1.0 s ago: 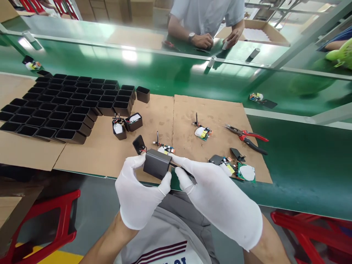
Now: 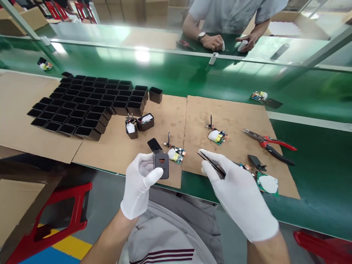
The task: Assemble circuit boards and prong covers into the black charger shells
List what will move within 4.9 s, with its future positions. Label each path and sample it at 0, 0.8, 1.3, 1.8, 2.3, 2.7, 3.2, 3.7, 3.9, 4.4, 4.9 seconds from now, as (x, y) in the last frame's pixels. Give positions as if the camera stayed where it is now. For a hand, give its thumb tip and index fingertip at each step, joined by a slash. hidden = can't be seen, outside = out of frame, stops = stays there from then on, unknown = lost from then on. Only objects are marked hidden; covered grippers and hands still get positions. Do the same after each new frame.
black charger with prong cover: (161, 165) (144, 158) (142, 157) (145, 162) (142, 161) (142, 161) (146, 162) (139, 165) (141, 159) (143, 156) (143, 157)
black tweezers: (212, 164) (202, 151) stops
left hand: (163, 167)/(155, 158) (146, 170)/(134, 154) (145, 167)/(134, 148) (147, 170)/(140, 155) (145, 160)/(137, 158) (145, 158)/(136, 160) (147, 165)/(137, 160) (140, 172)/(136, 158) (146, 163)/(137, 153) (149, 156)/(141, 152) (147, 156)/(141, 153)
right hand: (204, 163)/(198, 152) (144, 164)/(145, 151) (146, 160)/(142, 148) (141, 153)/(140, 151) (144, 163)/(142, 153) (145, 163)/(145, 156) (149, 154)/(147, 147) (139, 160)/(134, 148) (145, 157)/(138, 146) (148, 157)/(142, 152) (148, 156)/(144, 153)

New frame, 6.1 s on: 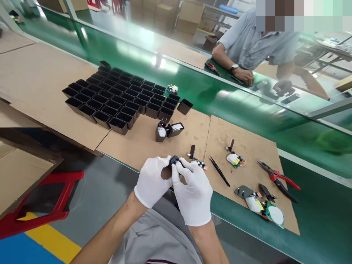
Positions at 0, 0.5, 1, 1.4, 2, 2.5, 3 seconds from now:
black charger with prong cover: (172, 164) (174, 161) (175, 163) (179, 162) (185, 167) (194, 173) (210, 171)
left hand: (172, 167)/(171, 163) (158, 166)/(164, 158) (158, 163)/(161, 156) (158, 162)/(161, 156) (129, 150)/(143, 150) (136, 149)/(147, 158) (196, 180)/(193, 154)
right hand: (177, 166)/(175, 165) (177, 166)/(175, 161) (176, 166)/(176, 159) (179, 168)/(181, 163) (182, 171)/(187, 163) (202, 174)/(192, 164) (220, 169)/(224, 168)

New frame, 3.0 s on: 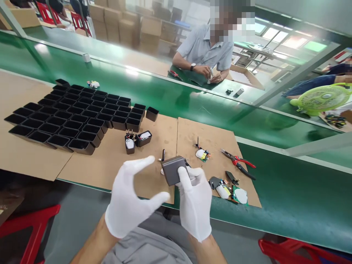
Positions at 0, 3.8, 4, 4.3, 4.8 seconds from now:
black charger with prong cover: (174, 170) (171, 82) stops
circuit board with prong cover: (202, 155) hidden (213, 159) (215, 162) (218, 160)
left hand: (160, 182)/(151, 158) (179, 162)/(177, 154) unknown
right hand: (179, 167)/(185, 164) (205, 169)/(202, 152) (208, 160)/(203, 152) (212, 161)/(212, 156) (214, 157)/(215, 154)

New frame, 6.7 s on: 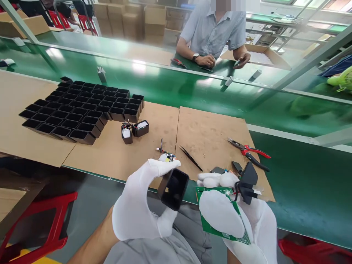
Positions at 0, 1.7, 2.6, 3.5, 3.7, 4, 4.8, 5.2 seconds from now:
black charger shell: (173, 189) (184, 211) (181, 211) (179, 208) (179, 208) (181, 206) (142, 170) (137, 166)
circuit board with prong cover: (222, 213) (219, 241) (195, 221) (190, 213) (188, 211) (184, 209) (146, 170) (141, 165)
left hand: (172, 198)/(180, 167) (194, 217)/(189, 182) (198, 230)/(190, 182) (196, 228)/(186, 179) (195, 230)/(186, 180) (196, 229)/(184, 182) (148, 175)/(140, 158) (138, 165)/(133, 155)
right hand: (227, 238)/(216, 181) (234, 211)/(211, 202) (189, 250)/(198, 194) (187, 237)/(196, 195) (180, 232)/(192, 200) (167, 226)/(182, 207) (146, 182)/(138, 171) (141, 172)/(137, 167)

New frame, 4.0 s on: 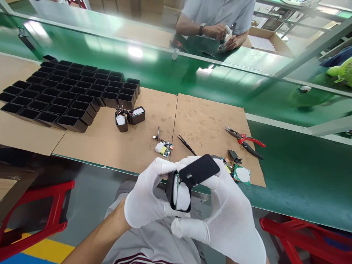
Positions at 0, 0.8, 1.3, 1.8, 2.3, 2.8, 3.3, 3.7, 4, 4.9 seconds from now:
black tweezers: (188, 146) (188, 146) (188, 146) (188, 146) (188, 146) (188, 146) (188, 146) (188, 146) (188, 145) (182, 169)
black charger shell: (177, 192) (139, 157) (134, 153) (132, 153) (132, 154) (133, 154) (134, 154) (135, 155) (131, 161) (149, 171)
circuit board with prong cover: (181, 195) (141, 157) (137, 153) (134, 153) (134, 152) (135, 153) (136, 153) (137, 154) (132, 162) (165, 165)
left hand: (192, 214)/(181, 168) (144, 162)/(135, 145) (134, 153)/(128, 143) (133, 154)/(128, 144) (133, 154)/(129, 141) (133, 163)/(124, 141) (131, 160)/(124, 142) (139, 158)/(131, 144) (141, 167)/(127, 150) (158, 176)/(157, 146)
right hand: (162, 212)/(178, 194) (142, 169)/(133, 159) (137, 160)/(132, 155) (136, 160)/(131, 147) (135, 159)/(130, 148) unknown

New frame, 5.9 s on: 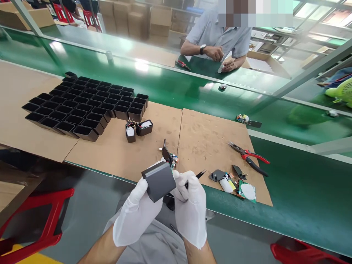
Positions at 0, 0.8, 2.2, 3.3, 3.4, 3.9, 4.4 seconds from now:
black tweezers: (188, 183) (195, 192) (178, 190) (191, 151) stops
black charger shell: (159, 181) (157, 176) (151, 181) (133, 162) (138, 161) stops
circuit board with prong cover: (174, 175) hidden hidden (134, 160) (139, 160) (139, 160) (142, 163)
left hand: (145, 177)/(167, 169) (167, 181)/(153, 164) (162, 183)/(144, 171) (138, 167)/(129, 153) (139, 171)/(127, 156) (139, 163)/(132, 154) (141, 169)/(136, 153)

